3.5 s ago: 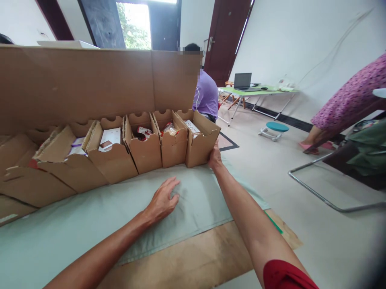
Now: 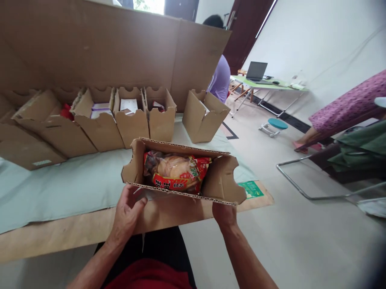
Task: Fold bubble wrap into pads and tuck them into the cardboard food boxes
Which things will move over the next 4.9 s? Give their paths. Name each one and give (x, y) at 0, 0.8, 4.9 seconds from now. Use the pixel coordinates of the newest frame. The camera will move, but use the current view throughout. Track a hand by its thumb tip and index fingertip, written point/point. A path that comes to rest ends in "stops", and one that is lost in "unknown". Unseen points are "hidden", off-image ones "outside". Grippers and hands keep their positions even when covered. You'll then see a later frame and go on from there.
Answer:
cardboard box with biscuit packet: (181, 173) (206, 139) (204, 134)
left hand: (145, 194)/(139, 184) (180, 172)/(176, 154) (33, 165)/(27, 174)
right hand: (220, 182)/(218, 170) (236, 142)/(222, 138) (175, 173)/(173, 170)

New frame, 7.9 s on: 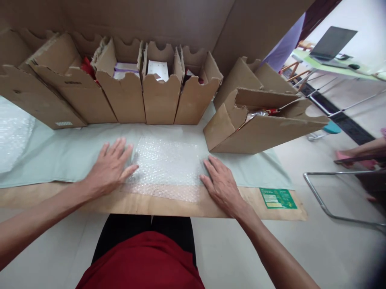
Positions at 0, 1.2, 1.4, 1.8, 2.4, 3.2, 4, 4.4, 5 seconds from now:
bubble wrap sheet: (166, 169) (159, 165) (152, 164) (158, 166) (158, 166) (155, 169) (163, 158) (162, 154) (160, 153)
left hand: (139, 162)/(138, 141) (139, 143)/(138, 146) (132, 141)/(130, 140) (153, 160)/(152, 144) (128, 194)/(134, 173) (134, 201)/(144, 182) (139, 161)/(137, 159) (135, 155)/(134, 154) (132, 156)/(129, 147)
right hand: (197, 171)/(197, 157) (170, 168)/(167, 155) (172, 168)/(168, 156) (163, 160)/(162, 145) (195, 187)/(193, 171) (198, 199)/(188, 192) (190, 164)/(190, 163) (191, 157)/(190, 157) (184, 151)/(187, 140)

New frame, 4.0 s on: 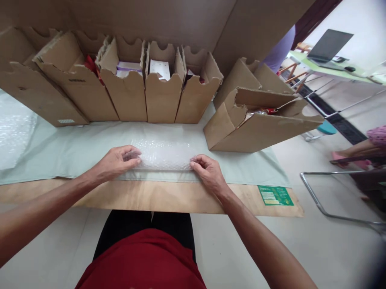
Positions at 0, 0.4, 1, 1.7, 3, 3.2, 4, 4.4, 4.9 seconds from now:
bubble wrap sheet: (165, 157) (164, 153) (161, 153) (166, 170) (166, 156) (166, 156) (166, 157) (167, 168) (165, 170)
left hand: (142, 160)/(139, 158) (138, 154)/(136, 153) (135, 155)/(131, 147) (155, 138)/(165, 124) (154, 166)/(155, 148) (153, 165)/(155, 149) (153, 173)/(159, 167) (157, 167)/(158, 157) (155, 166)/(151, 153)
right hand: (191, 163)/(191, 162) (192, 156)/(191, 156) (185, 150)/(188, 140) (172, 196)/(176, 173) (171, 179)/(163, 169) (170, 178)/(164, 168) (173, 168)/(168, 167) (177, 166)/(175, 160) (171, 167)/(174, 167)

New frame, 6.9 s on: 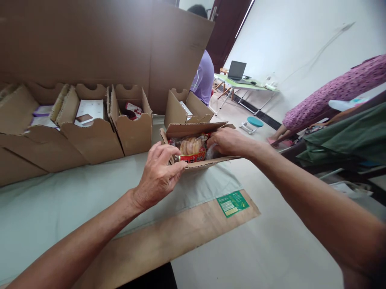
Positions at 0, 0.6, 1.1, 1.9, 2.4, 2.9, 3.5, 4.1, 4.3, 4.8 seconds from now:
cardboard box with biscuit packet: (199, 148) (199, 147) (194, 152) (158, 206) (130, 199) (115, 200) (167, 203) (185, 169) (183, 162) (167, 157)
bubble wrap sheet: (211, 151) hidden hidden (187, 199) (163, 193) (148, 203) (189, 214) hidden hidden hidden
left hand: (181, 164)/(187, 166) (168, 166)/(156, 139) unknown
right hand: (217, 148)/(209, 151) (253, 128)/(247, 124) (217, 159)/(216, 150) (196, 218)/(201, 202) (164, 215)/(173, 194) (149, 247)/(168, 210) unknown

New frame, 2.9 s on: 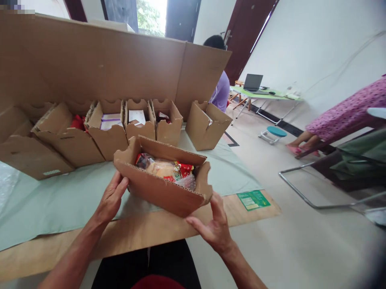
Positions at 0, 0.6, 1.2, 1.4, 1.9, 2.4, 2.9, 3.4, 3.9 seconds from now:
cardboard box with biscuit packet: (164, 177) (200, 185) (212, 161) (211, 156) (198, 151) (209, 148) (200, 144) (194, 131) (191, 123)
bubble wrap sheet: (186, 182) (217, 195) hidden hidden hidden hidden hidden hidden hidden
left hand: (127, 177)/(130, 164) (160, 184)/(155, 163) (188, 202)/(188, 178) (187, 208)/(187, 182) (186, 211)/(188, 185) (184, 212)/(189, 186) (181, 213)/(190, 188) (182, 214)/(191, 191) (181, 215)/(191, 192)

